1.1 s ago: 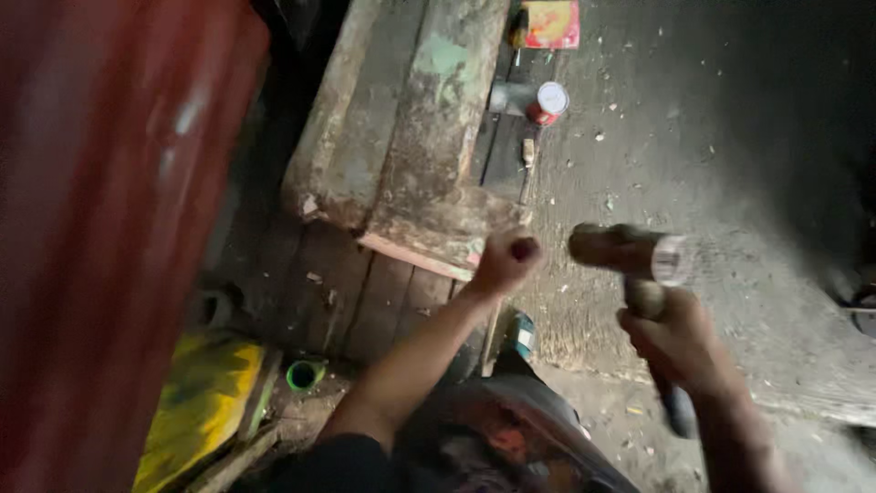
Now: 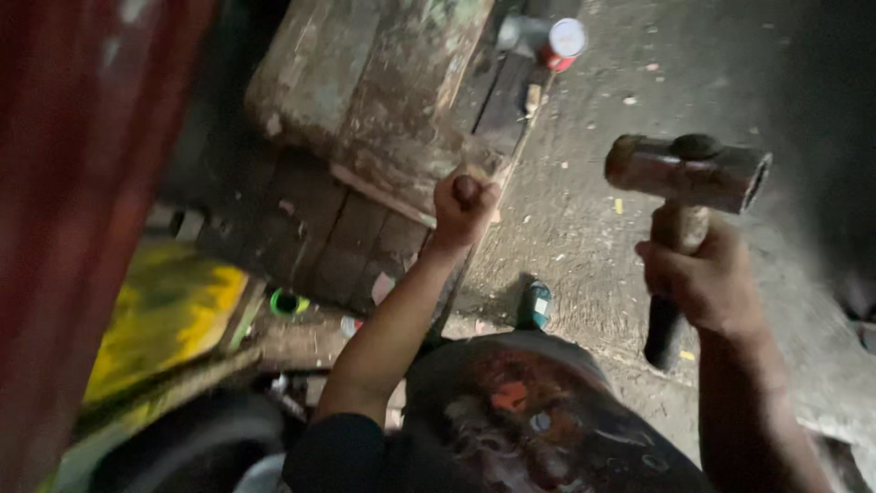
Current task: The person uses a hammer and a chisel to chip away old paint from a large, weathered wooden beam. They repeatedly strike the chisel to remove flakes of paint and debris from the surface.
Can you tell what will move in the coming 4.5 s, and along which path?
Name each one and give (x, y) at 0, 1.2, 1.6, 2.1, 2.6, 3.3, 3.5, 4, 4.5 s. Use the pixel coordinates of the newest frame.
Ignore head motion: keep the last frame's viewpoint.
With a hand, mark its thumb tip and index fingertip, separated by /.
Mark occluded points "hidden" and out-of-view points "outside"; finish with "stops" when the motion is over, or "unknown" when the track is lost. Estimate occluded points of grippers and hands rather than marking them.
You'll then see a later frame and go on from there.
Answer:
metal-headed sledge hammer: (682, 216) (573, 224) (644, 200) (632, 209) (567, 224) (656, 200) (649, 200) (544, 198) (643, 195)
chisel with round brown end: (467, 190) (500, 197) (449, 195) (453, 194) (454, 190) (456, 185) (463, 187) (453, 184) (443, 181)
left hand: (494, 188)/(481, 200) (521, 208)/(513, 205) (474, 184)/(460, 203) (482, 180)/(463, 202) (528, 199)/(520, 197) (483, 177)/(471, 191) (491, 180)/(477, 193) (533, 187)/(526, 181) (469, 164)/(460, 183)
right hand: (643, 251)/(656, 242) (591, 266)/(594, 247) (614, 238)/(628, 232) (601, 243)/(612, 234) (578, 255)/(582, 235) (621, 240)/(633, 237) (610, 236)/(621, 234) (565, 249)/(565, 223) (611, 228)/(624, 231)

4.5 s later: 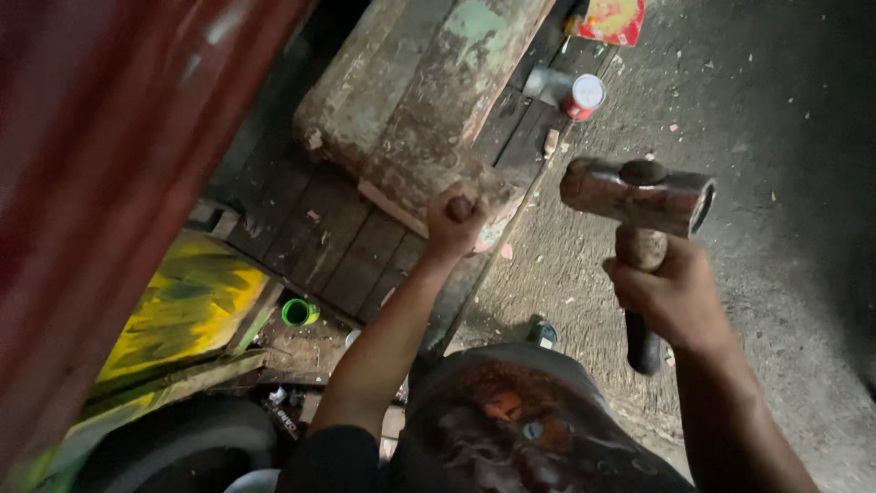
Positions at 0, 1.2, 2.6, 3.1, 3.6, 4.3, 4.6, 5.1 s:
metal-headed sledge hammer: (639, 236) (629, 242) (604, 253) (575, 256) (569, 230) (571, 240) (577, 246) (596, 245)
chisel with round brown end: (460, 208) (489, 228) (435, 220) (427, 221) (450, 225) (436, 209) (447, 210) (478, 222)
left hand: (486, 195)/(475, 211) (510, 226)/(495, 236) (458, 209)/(447, 224) (447, 209)/(439, 221) (474, 212)/(458, 229) (459, 205)/(450, 208) (468, 207)/(456, 222) (498, 216)/(487, 220)
right hand: (609, 263)/(620, 266) (605, 278)/(614, 262) (581, 282)/(591, 273) (553, 284)/(561, 276) (530, 263)/(537, 217) (549, 269)/(555, 262) (555, 277)/(563, 272) (531, 263)/(524, 238)

